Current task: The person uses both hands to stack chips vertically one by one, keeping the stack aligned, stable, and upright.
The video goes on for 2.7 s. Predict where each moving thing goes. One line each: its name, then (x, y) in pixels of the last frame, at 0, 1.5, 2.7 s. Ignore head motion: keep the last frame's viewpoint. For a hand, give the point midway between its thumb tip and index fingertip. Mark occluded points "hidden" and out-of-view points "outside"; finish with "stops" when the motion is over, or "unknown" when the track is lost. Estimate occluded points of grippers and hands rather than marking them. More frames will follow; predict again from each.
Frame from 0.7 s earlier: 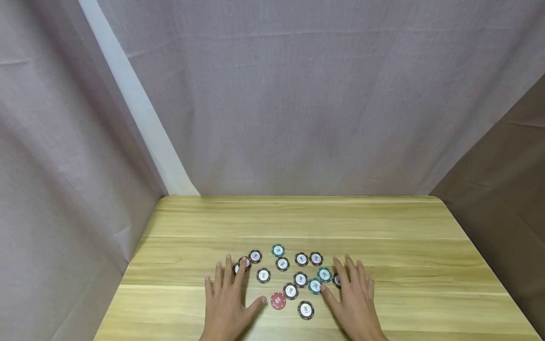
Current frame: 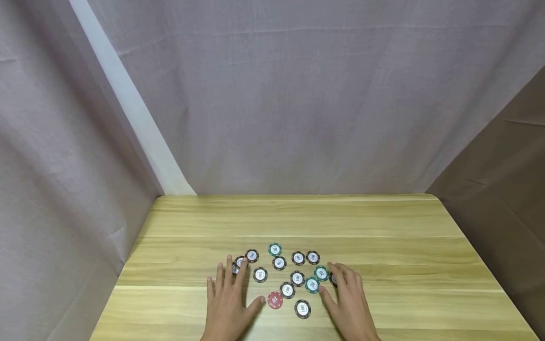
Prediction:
left hand: (264, 277) (272, 282) (299, 274)
right hand: (333, 274) (321, 285) (312, 279)

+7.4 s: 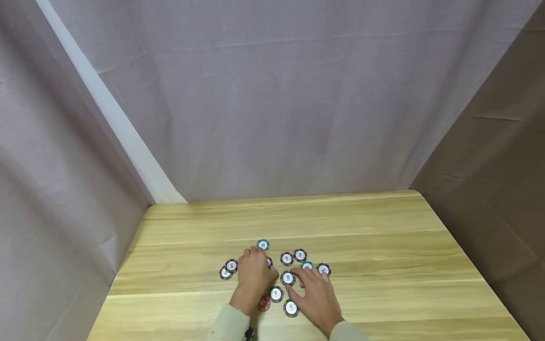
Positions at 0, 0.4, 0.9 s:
black poker chip: (267, 262) (269, 265) (286, 280)
left hand: (274, 264) (277, 267) (293, 283)

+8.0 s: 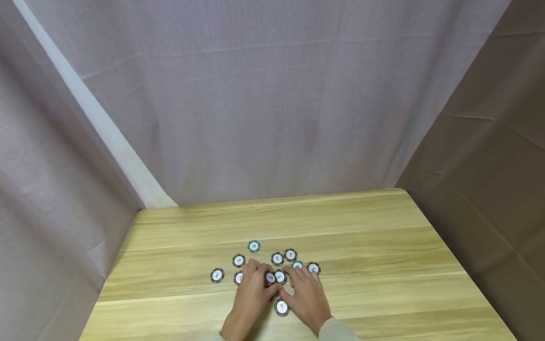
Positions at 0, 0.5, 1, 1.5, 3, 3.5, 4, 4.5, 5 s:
black poker chip: (270, 278) (282, 275) stops
left hand: (286, 277) (295, 274) (294, 274) (292, 273) (257, 262) (238, 265) (226, 267) (224, 275) (229, 276)

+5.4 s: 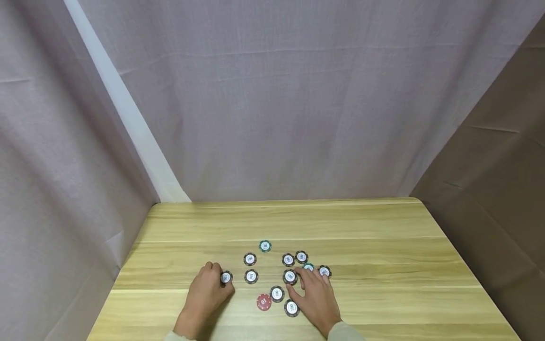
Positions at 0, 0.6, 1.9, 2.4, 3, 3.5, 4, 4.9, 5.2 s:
black poker chip: (226, 278) (233, 281) (283, 275) (290, 277) hidden hidden hidden (291, 277) (291, 277)
left hand: (233, 279) (241, 283) (292, 278) (297, 278) (300, 276) (302, 273) (302, 278) (251, 274) (249, 274)

